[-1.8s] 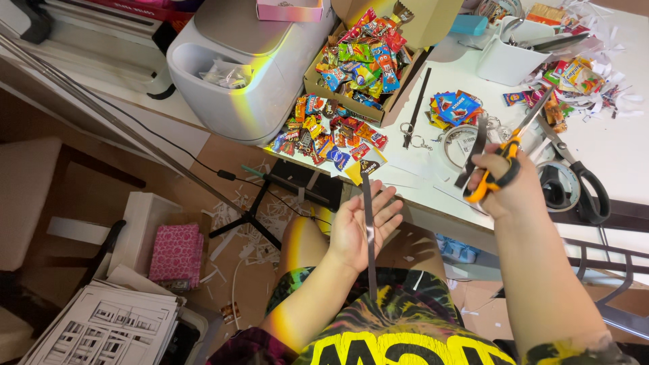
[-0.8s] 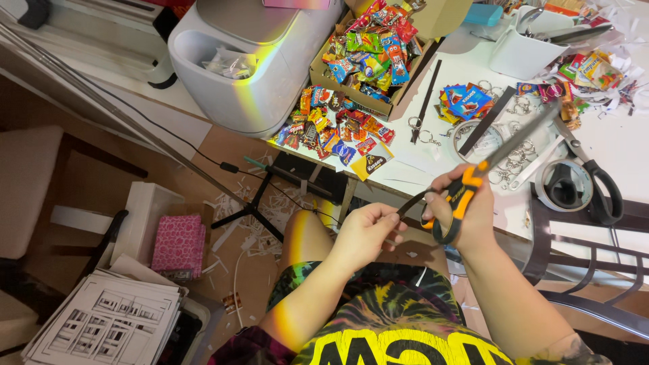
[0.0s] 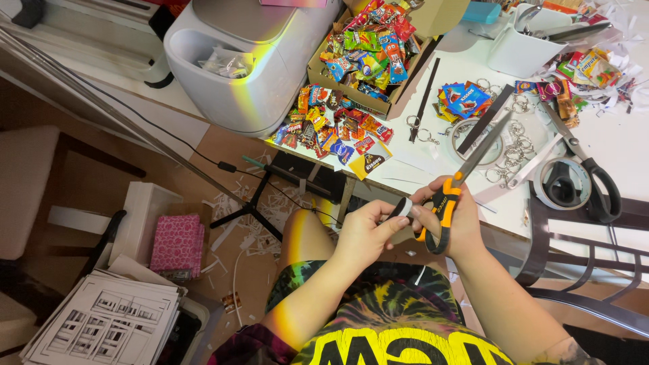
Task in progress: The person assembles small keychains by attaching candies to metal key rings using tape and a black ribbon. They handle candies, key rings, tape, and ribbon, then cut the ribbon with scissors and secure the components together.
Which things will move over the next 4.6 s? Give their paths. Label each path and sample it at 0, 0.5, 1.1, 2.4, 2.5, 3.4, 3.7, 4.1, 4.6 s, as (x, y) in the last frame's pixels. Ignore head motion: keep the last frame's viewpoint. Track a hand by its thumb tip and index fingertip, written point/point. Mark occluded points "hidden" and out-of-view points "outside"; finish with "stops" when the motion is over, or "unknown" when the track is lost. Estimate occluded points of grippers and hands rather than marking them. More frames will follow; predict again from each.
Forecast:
orange and black scissors: (453, 186) (449, 193) (460, 195) (431, 197) (425, 200) (378, 239) (378, 237) (376, 234) (364, 206)
narrow black ribbon strip: (402, 209) (412, 219) (419, 228) (445, 190) (442, 185) (388, 169) (391, 172) (389, 170) (367, 140)
left hand: (404, 220)/(400, 217) (405, 230)/(407, 227) (410, 237)/(418, 229) (408, 238)/(409, 233) (404, 235)/(406, 230) (346, 186)/(338, 186) (349, 188)/(341, 187) (346, 184)/(339, 182) (334, 158)/(328, 158)
right hand: (414, 210)/(432, 189) (415, 222)/(429, 198) (429, 219)/(438, 202) (406, 229)/(414, 207) (403, 231)/(410, 207) (365, 267)/(365, 246) (366, 266)/(366, 244) (363, 262)/(364, 241) (353, 232)/(354, 225)

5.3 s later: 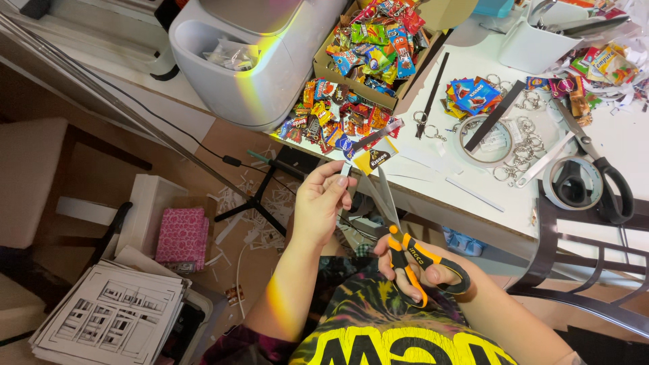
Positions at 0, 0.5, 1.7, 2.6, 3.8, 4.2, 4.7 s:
orange and black scissors: (400, 241) (401, 242) (411, 251) (491, 148) stops
short white-backed ribbon piece: (345, 171) (356, 178) (371, 186) (389, 191) (400, 206) (401, 212) (402, 212)
left hand: (345, 179)/(343, 164) (350, 182)/(354, 171) (365, 190)/(370, 181) (380, 208)/(386, 180) (397, 214)/(397, 205) (399, 217)/(402, 211) (401, 220)/(404, 215)
right hand: (433, 274)/(379, 253) (432, 273)/(382, 257) (410, 285)/(394, 267) (490, 179)/(494, 153) (404, 210)/(403, 202) (401, 216)/(404, 207) (402, 217)/(405, 211)

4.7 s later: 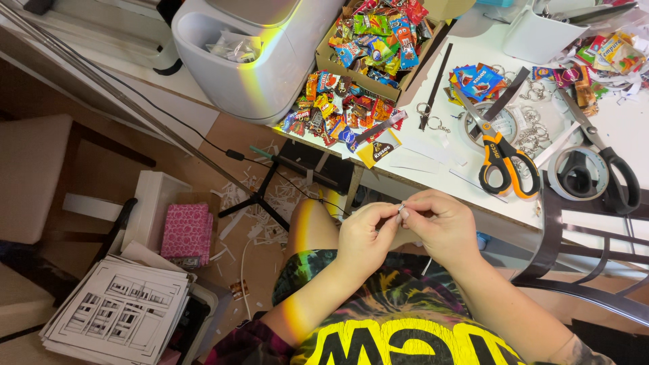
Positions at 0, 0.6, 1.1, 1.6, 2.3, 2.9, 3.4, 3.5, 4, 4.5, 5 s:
short white-backed ribbon piece: (401, 207) (398, 209) (399, 212) (392, 207) (393, 212) (389, 204) (383, 207) stops
left hand: (399, 214)/(402, 210) (393, 212)/(399, 210) (394, 213)/(402, 212) (384, 208)/(390, 205) (388, 213)/(394, 213) (381, 206)/(386, 208) (375, 205)/(380, 207) (374, 206)/(379, 207) (373, 207)/(377, 210) (374, 208)/(377, 207) (377, 209)/(383, 207)
right hand: (402, 212)/(404, 206) (403, 210)/(401, 208) (404, 210)/(404, 215) (398, 210)/(394, 201) (397, 212)/(395, 208) (395, 210)/(390, 200) (385, 211)/(381, 203) (387, 211)/(383, 202) (390, 212)/(384, 204) (388, 210)/(383, 195) (385, 210)/(383, 202)

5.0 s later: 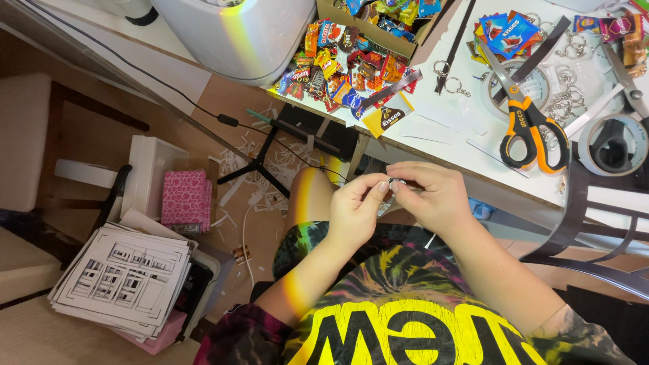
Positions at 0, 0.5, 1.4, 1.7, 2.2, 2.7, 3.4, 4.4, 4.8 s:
short white-backed ribbon piece: (392, 181) (395, 178) (403, 166) (406, 168) (406, 172) (407, 172) (403, 174) (394, 171) (387, 173)
left hand: (386, 183)/(392, 180) (387, 178)/(394, 177) (387, 162)/(384, 157) (392, 168)/(390, 165) (391, 167)/(390, 165) (388, 169)/(386, 167) (395, 174)/(394, 170) (388, 169)/(386, 162) (382, 167)/(384, 162)
right hand: (394, 183)/(392, 174) (400, 178)/(392, 173) (407, 169)/(404, 154) (408, 170)/(407, 158) (417, 169)/(408, 161) (416, 177)/(406, 166) (410, 171)/(403, 167) (425, 178)/(413, 182) (434, 176)/(425, 189)

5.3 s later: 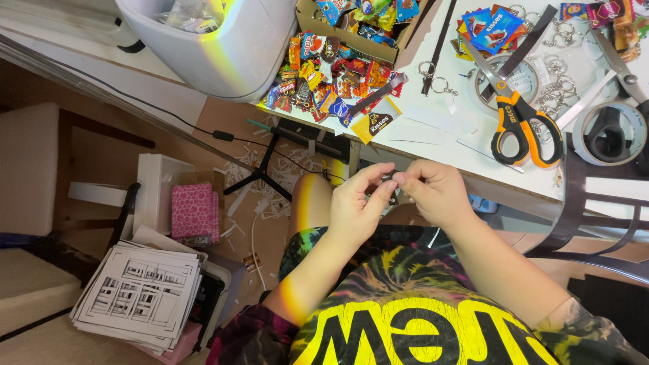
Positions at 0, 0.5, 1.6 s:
left hand: (394, 181)/(394, 169) (377, 173)/(375, 160) (382, 181)/(385, 173)
right hand: (400, 170)/(408, 191) (386, 188)/(385, 182) (392, 176)/(393, 171)

